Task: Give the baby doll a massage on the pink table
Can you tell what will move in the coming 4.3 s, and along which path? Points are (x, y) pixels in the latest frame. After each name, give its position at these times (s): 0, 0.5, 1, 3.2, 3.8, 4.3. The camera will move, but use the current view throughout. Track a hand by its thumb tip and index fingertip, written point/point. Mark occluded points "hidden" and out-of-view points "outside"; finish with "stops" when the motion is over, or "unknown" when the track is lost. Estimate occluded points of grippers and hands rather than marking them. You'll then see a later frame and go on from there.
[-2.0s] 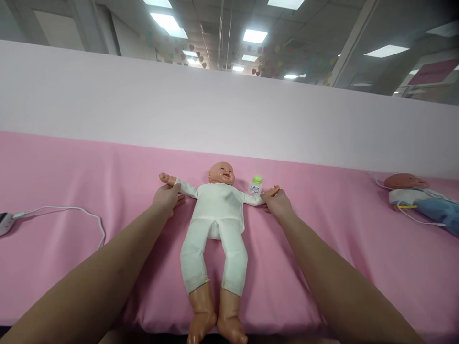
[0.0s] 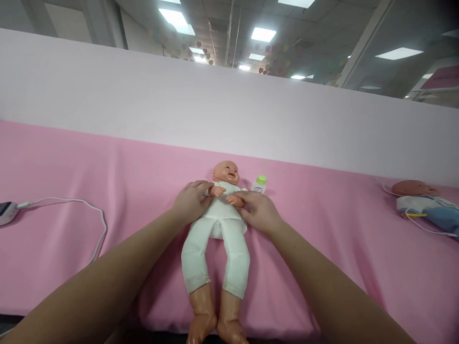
left hand: (210, 195)/(213, 186) (205, 191)/(206, 185) (181, 184)/(182, 183) (191, 181)/(188, 180) (208, 203)/(212, 194) (190, 179)/(187, 182)
right hand: (241, 205)/(233, 194) (257, 190)/(259, 182) unknown

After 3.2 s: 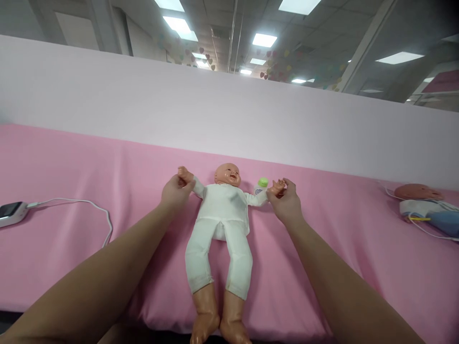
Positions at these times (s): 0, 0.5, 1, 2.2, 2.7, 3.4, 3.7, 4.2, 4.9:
left hand: (194, 183)/(191, 182) (211, 204)/(215, 196) (194, 181)/(191, 185) (213, 203)/(219, 196) (200, 188)/(197, 186) (184, 184)/(181, 183) (210, 195)/(211, 187) (211, 202)/(216, 196) (184, 185)/(182, 184)
right hand: (267, 194)/(280, 182) (241, 214)/(233, 211) (264, 189)/(274, 181) (240, 211)/(231, 207) (266, 190)/(274, 180) (272, 201)/(279, 195) (257, 195)/(260, 182) (239, 211)/(232, 204) (271, 198)/(277, 197)

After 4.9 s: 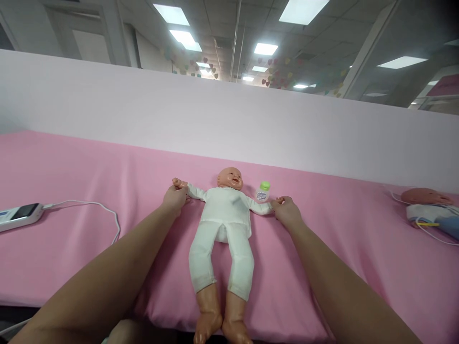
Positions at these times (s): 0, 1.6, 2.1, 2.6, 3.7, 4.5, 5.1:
left hand: (188, 188)/(186, 187) (204, 193)/(204, 187) (186, 189)/(184, 188) (183, 195)/(171, 182) (194, 327)/(209, 280) (170, 279)/(157, 269) (195, 261)/(180, 239)
right hand: (273, 201)/(279, 200) (261, 198)/(264, 189) (274, 203)/(281, 201) (273, 203)/(279, 199) (271, 202)/(276, 199) (272, 199)/(277, 192) (258, 199)/(259, 186)

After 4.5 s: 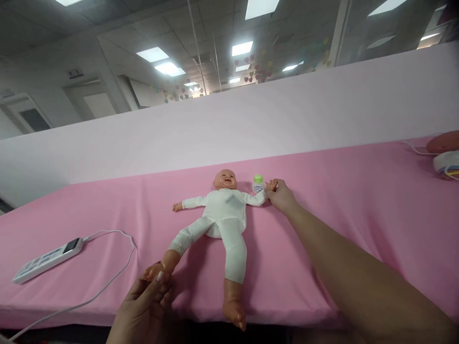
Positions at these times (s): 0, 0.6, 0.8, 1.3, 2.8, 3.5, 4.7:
left hand: (167, 274)/(162, 270) (188, 258)/(177, 243) (188, 265)/(179, 249) (207, 230)/(200, 216) (209, 321)/(195, 296) (223, 239)/(219, 225) (199, 323)/(195, 295)
right hand: (267, 189)/(273, 182) (248, 193)/(248, 181) (253, 190)/(253, 179) (235, 210)/(226, 206) (263, 186)/(270, 174) (233, 209)/(224, 211) (265, 185)/(272, 175)

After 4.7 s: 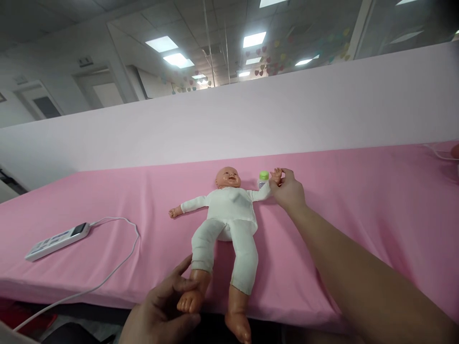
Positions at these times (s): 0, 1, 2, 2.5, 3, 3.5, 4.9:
left hand: (198, 313)/(195, 286) (214, 260)/(210, 238) (211, 269)/(209, 251) (221, 231)/(218, 215) (201, 308)/(199, 280) unknown
right hand: (271, 182)/(278, 172) (250, 191)/(248, 182) (252, 188)/(252, 176) (236, 206)/(232, 204) (275, 184)/(284, 178) (277, 185)/(286, 178) (274, 193)/(281, 189)

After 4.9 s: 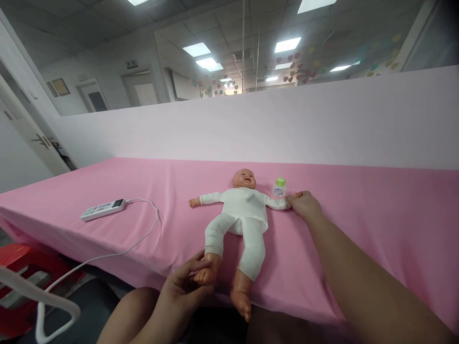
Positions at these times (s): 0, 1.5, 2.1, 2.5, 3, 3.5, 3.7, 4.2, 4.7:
left hand: (214, 284)/(209, 262) (221, 278)/(217, 257) (233, 243)/(227, 225) (242, 223)/(239, 208) (210, 278)/(206, 258) (190, 287)/(201, 257) (193, 227)/(192, 217) (197, 204)/(192, 203) (200, 198)/(196, 192)
right hand: (288, 199)/(296, 196) (293, 196)/(299, 194) (269, 188)/(276, 176) (251, 202)/(247, 202) (294, 195)/(300, 191) (294, 195)/(300, 192) (275, 204)/(278, 193) (250, 315)/(250, 258) (292, 290)/(308, 261)

